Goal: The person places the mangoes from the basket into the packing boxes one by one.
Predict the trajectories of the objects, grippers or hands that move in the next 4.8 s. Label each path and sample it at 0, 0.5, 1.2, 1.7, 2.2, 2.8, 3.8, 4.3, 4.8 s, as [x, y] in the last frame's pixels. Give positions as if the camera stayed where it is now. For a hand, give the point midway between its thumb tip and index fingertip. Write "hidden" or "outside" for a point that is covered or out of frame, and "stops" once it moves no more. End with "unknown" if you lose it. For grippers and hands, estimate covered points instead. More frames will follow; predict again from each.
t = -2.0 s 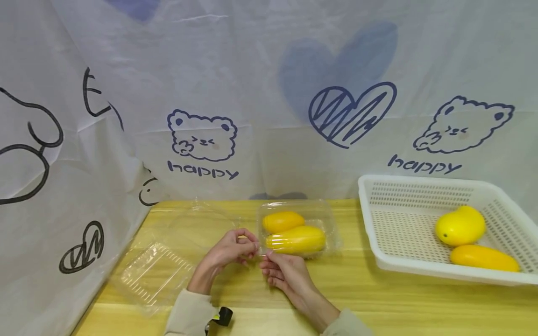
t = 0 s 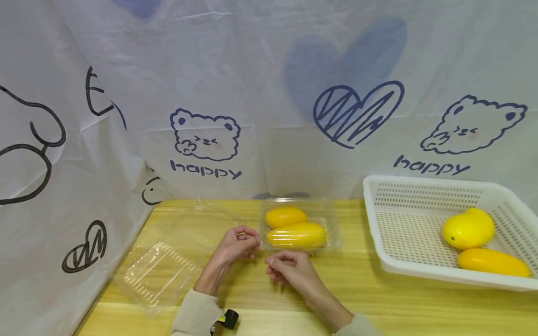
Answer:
left hand: [259, 234] [259, 234] [259, 235] [258, 234] [257, 234] [276, 238] [315, 249] [319, 240] [320, 237]
right hand: [266, 255] [294, 241] [337, 218] [337, 219] [335, 222] [332, 226] [329, 228] stops

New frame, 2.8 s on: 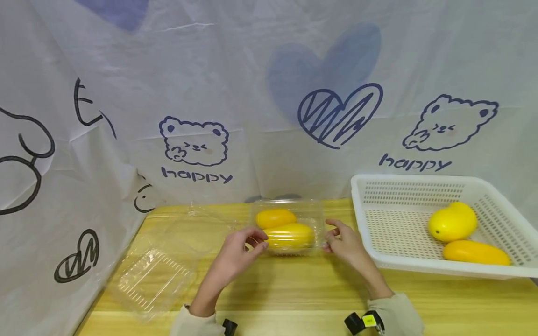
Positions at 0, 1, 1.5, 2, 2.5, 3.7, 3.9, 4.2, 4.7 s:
left hand: [267, 238] [305, 249] [309, 239] [311, 236] [312, 236] [308, 234] [299, 237] [283, 241] [241, 239]

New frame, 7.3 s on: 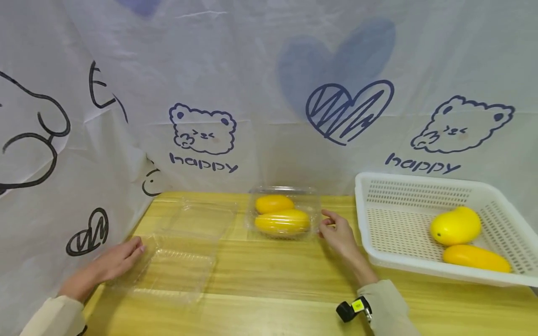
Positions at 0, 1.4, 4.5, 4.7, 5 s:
clear plastic box with two mangoes: [283, 213] [266, 204] [185, 203] stops
empty clear plastic clamshell box: [180, 249] [170, 268] [219, 288] [225, 286] [234, 284]
left hand: [149, 246] [129, 272] [171, 295] unknown
right hand: [317, 215] [296, 208] [255, 197] [263, 195] [268, 193]

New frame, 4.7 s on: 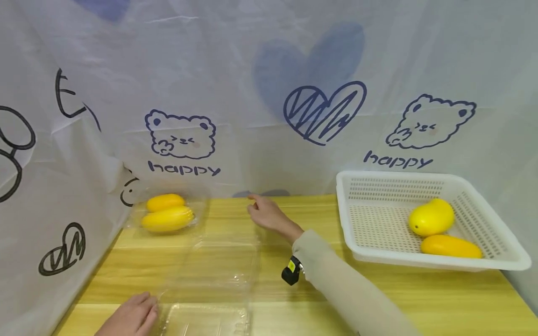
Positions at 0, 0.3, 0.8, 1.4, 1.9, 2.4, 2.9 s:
empty clear plastic clamshell box: [211, 294] [220, 291] [239, 273] [254, 255] [267, 245] [274, 243] [273, 242]
right hand: [247, 198] [251, 196] [260, 201] [280, 206] [304, 204] [331, 195] [362, 185]

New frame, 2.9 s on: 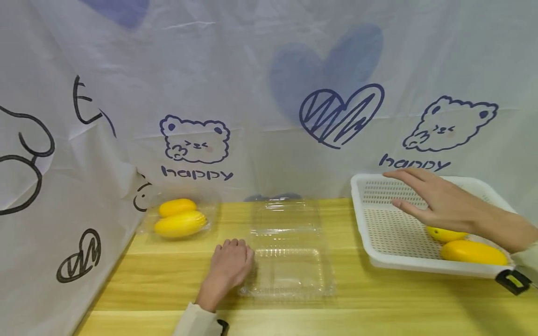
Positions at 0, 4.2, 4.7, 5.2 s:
large curved yellow mango: [448, 231] hidden [447, 215] [442, 199]

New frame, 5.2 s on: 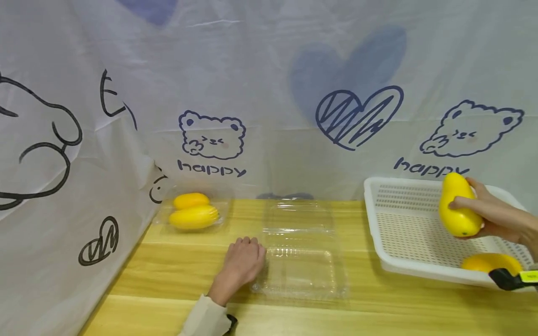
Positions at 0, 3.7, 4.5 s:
large curved yellow mango: [460, 205] [412, 222] [371, 233]
right hand: [448, 190] [410, 205] [369, 215]

